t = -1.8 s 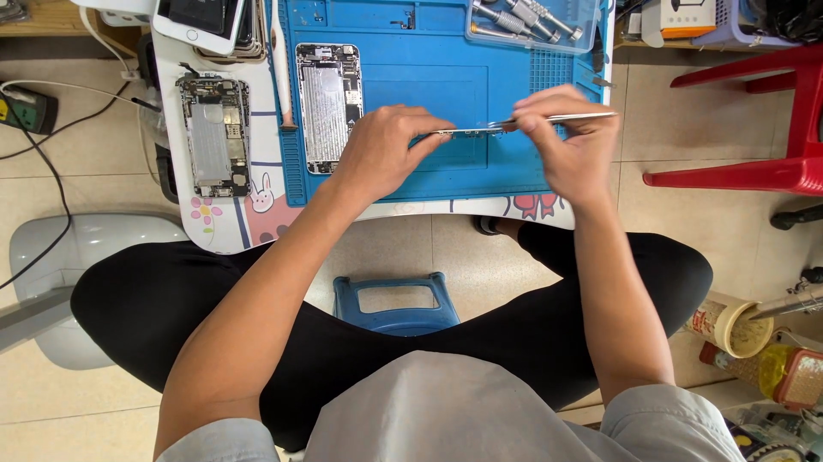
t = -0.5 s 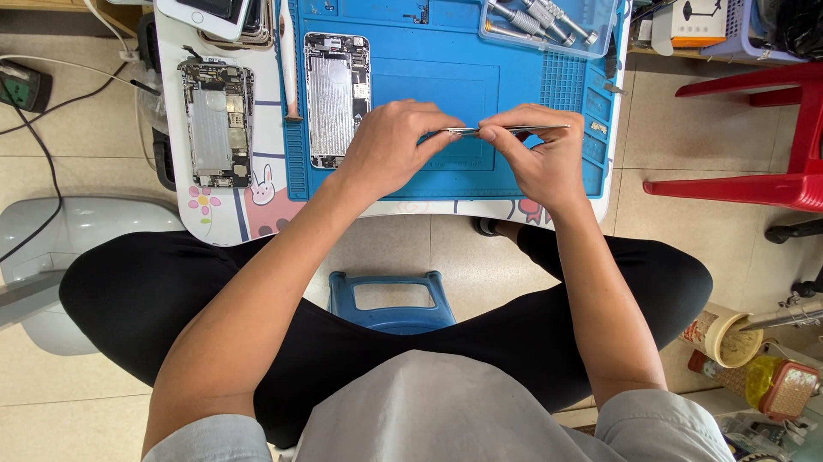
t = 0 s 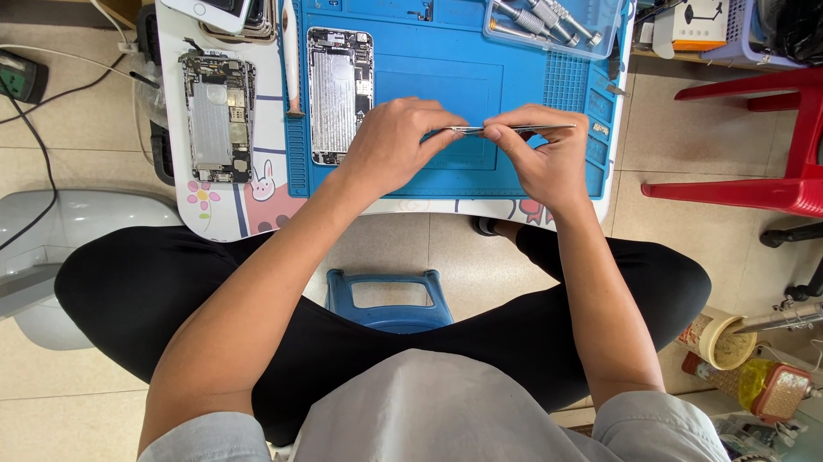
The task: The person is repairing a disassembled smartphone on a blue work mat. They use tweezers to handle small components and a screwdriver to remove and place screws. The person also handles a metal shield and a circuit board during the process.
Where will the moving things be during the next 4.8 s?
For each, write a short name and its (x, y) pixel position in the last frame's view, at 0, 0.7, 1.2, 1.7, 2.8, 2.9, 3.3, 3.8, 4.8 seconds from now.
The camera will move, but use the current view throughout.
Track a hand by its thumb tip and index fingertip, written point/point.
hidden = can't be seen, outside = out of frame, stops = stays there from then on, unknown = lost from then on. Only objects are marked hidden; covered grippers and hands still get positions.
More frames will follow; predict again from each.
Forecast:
metal tweezers: (517, 127) (515, 129) (593, 107) (536, 126) stops
silver precision screwdriver: (547, 14) (547, 14) (547, 14) (547, 14) (570, 16) (557, 52) (529, 72) (544, 35) (501, 74)
right hand: (485, 122)/(480, 124) (485, 122)/(481, 123) (562, 86)/(563, 75) (547, 120)/(525, 108) (597, 16)/(600, 14) (565, 52)/(566, 44) (527, 57)/(528, 37) (524, 52)/outside (482, 92)/(530, 37)

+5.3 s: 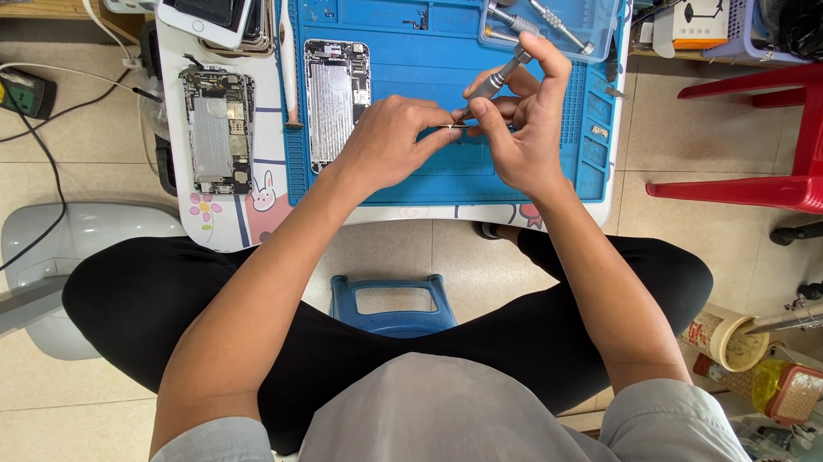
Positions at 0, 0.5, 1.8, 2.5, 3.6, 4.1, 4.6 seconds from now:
silver precision screwdriver: (495, 81) (476, 99) (469, 108) (469, 110) (482, 103) (553, 117) (517, 138)
left hand: (457, 133)/(448, 139) (458, 132)/(451, 138) (458, 134)/(440, 143) (459, 133)/(439, 144) (460, 137)/(454, 140) (458, 136)/(463, 127) (451, 145)/(454, 132)
right hand: (476, 98)/(521, 45) (485, 109)/(494, 71) (484, 93)/(477, 86) (471, 99)/(476, 87) (488, 88)/(502, 68) (519, 137)/(511, 112) (509, 138)/(503, 140)

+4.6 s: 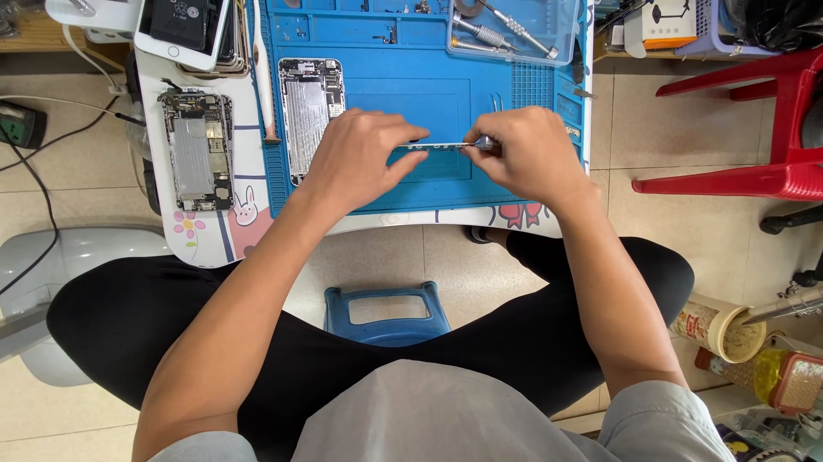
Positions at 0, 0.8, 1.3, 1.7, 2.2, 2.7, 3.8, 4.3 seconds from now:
metal tweezers: (496, 105) (496, 105) (496, 105) (496, 105) (496, 105) (593, 144) (644, 117) (635, 116)
silver precision screwdriver: (486, 142) (588, 46) (523, 20) (506, 26) stops
left hand: (422, 152)/(425, 140) (437, 150)/(429, 142) (444, 154)/(429, 151) stops
right hand: (479, 142)/(473, 144) (601, 19)/(586, 34) (541, 27)/(535, 12) (526, 38)/(517, 28) (492, 91)/(512, 94) (613, 104)/(612, 98) (596, 112)/(593, 110) (589, 111)/(588, 112)

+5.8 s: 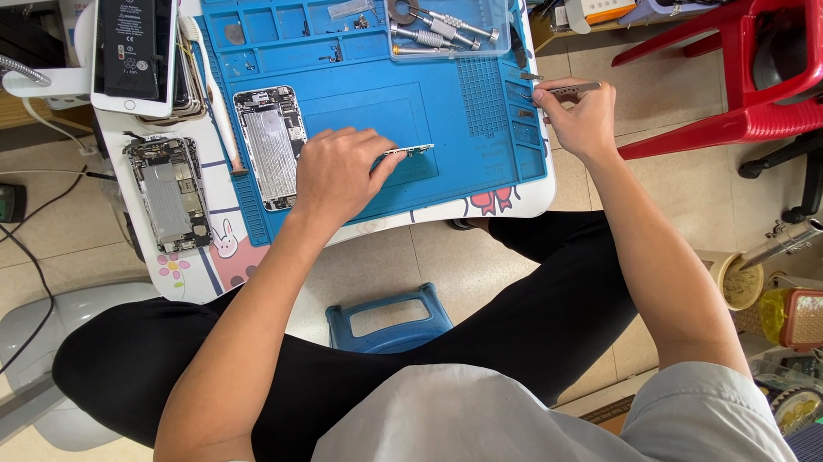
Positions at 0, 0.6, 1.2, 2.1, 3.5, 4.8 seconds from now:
metal tweezers: (566, 89) (508, 97) (444, 118) (454, 137) (440, 166) (449, 140)
tiny metal shield piece: (527, 76) (450, 112) (392, 140) (399, 129) (392, 138) hidden
left hand: (406, 153)/(393, 152) (384, 132)/(392, 125) (380, 135)/(389, 134) (383, 135)/(389, 135) (385, 135)/(393, 137) (394, 154)/(398, 151)
right hand: (535, 91)/(536, 92) (460, 106)/(461, 101) (407, 133)/(405, 130) (420, 136)/(418, 133) (414, 154)/(404, 162) (416, 146)/(417, 147)

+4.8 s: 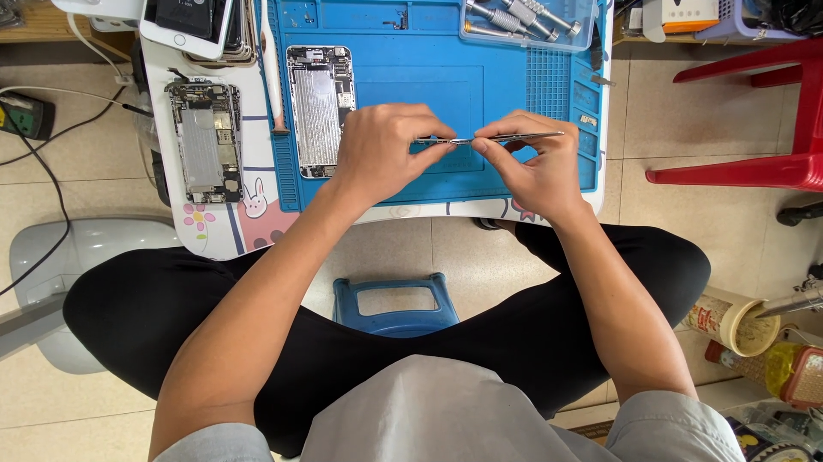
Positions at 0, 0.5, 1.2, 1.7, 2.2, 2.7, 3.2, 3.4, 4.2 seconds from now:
right hand: (474, 138)/(476, 139) (471, 139)/(473, 140) (475, 137)/(476, 139) (473, 140)/(473, 141) (472, 139)/(473, 140) (474, 138)/(476, 139) (509, 115)/(498, 107) (509, 124)/(496, 120) (544, 15)/(553, 12)

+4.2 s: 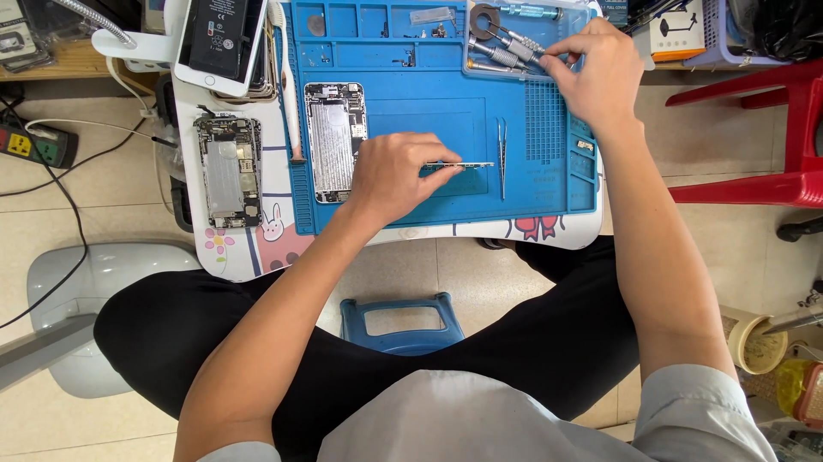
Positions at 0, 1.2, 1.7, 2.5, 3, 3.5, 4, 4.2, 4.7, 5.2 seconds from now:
silver precision screwdriver: (522, 51) (511, 110) (529, 114) (491, 141) (486, 143) (478, 152) (469, 159) stops
right hand: (541, 52)/(549, 50) (493, 123)/(507, 93) (504, 128)/(559, 79) (467, 156)/(515, 112) (465, 156)/(510, 114) (464, 157)/(498, 125) (481, 142)/(491, 144) (486, 143)/(484, 138) (481, 144)/(476, 146) (473, 145)/(490, 149)

